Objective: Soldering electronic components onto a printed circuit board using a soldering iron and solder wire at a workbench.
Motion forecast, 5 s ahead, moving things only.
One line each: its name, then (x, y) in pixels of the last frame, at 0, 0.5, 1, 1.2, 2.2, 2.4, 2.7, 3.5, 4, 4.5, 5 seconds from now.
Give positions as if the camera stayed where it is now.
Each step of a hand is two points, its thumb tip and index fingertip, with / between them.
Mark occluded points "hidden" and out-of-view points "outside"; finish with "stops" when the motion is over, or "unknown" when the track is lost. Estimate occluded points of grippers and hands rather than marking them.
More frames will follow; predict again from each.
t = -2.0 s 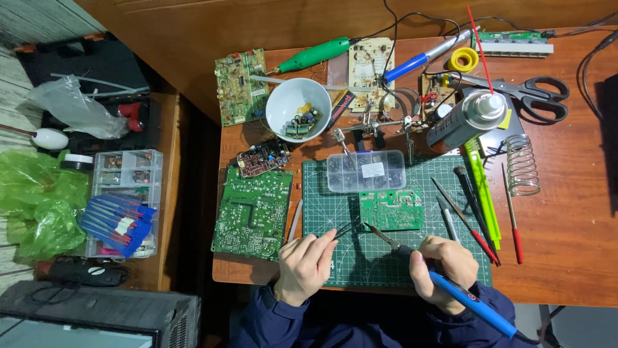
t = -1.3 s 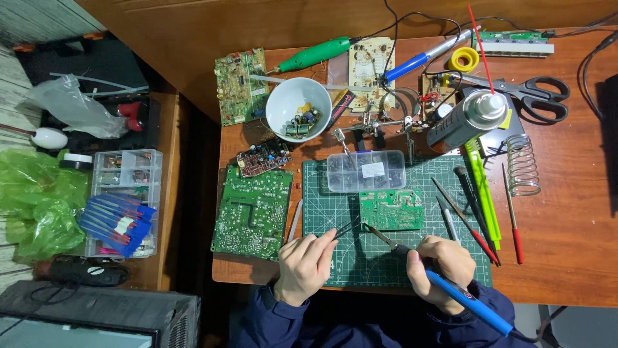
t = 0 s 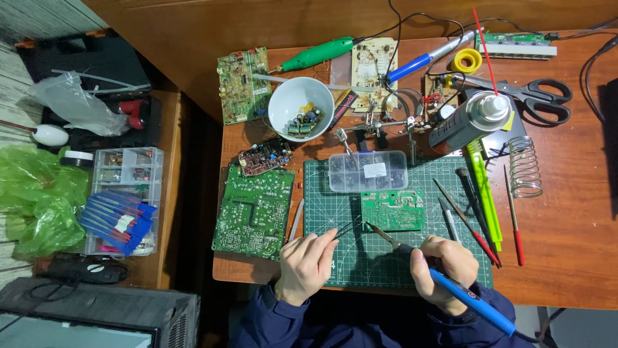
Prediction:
blue-handled soldering iron: (443, 280) (455, 263) (453, 266) (449, 270) (446, 268) (446, 268) (446, 268) (446, 269) (446, 277) (441, 279) (440, 280)
right hand: (415, 247)/(422, 260) (422, 244)/(431, 242) (420, 242)/(432, 252) (415, 244)/(429, 255) (412, 243)/(424, 254) (413, 243)/(423, 254) (411, 244)/(422, 253) (412, 246)/(423, 254) (413, 252)/(423, 259) (406, 254)/(415, 258) (406, 253)/(415, 258)

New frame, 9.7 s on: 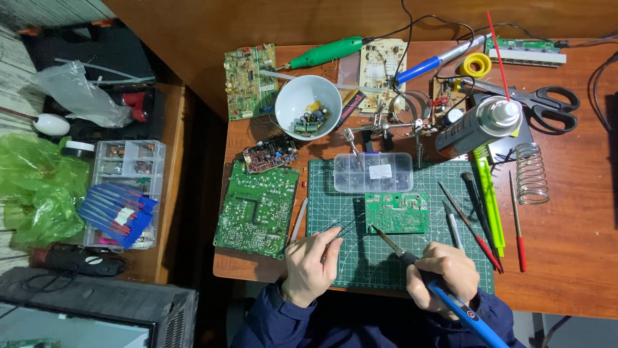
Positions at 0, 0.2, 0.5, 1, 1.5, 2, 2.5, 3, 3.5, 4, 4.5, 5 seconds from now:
blue-handled soldering iron: (440, 292) (439, 291) (446, 289) (451, 276) (449, 275) (451, 278) (452, 284) (447, 284) stops
left hand: (340, 240)/(339, 229) (340, 241)/(339, 228) (338, 241)/(338, 230) (334, 241)/(334, 231) (334, 241)/(334, 232) (333, 242)/(334, 231) (333, 242)/(333, 231) (330, 243)/(329, 240) stops
right hand: (410, 264)/(419, 269) (407, 263)/(417, 271) (416, 260)/(425, 268) (418, 249)/(426, 260) (416, 246)/(425, 258) (419, 250)/(427, 260) (420, 254)/(429, 265) (415, 256)/(421, 263) (411, 257)/(421, 265) (409, 258)/(417, 267) (410, 258)/(419, 267) (414, 258)/(422, 266)

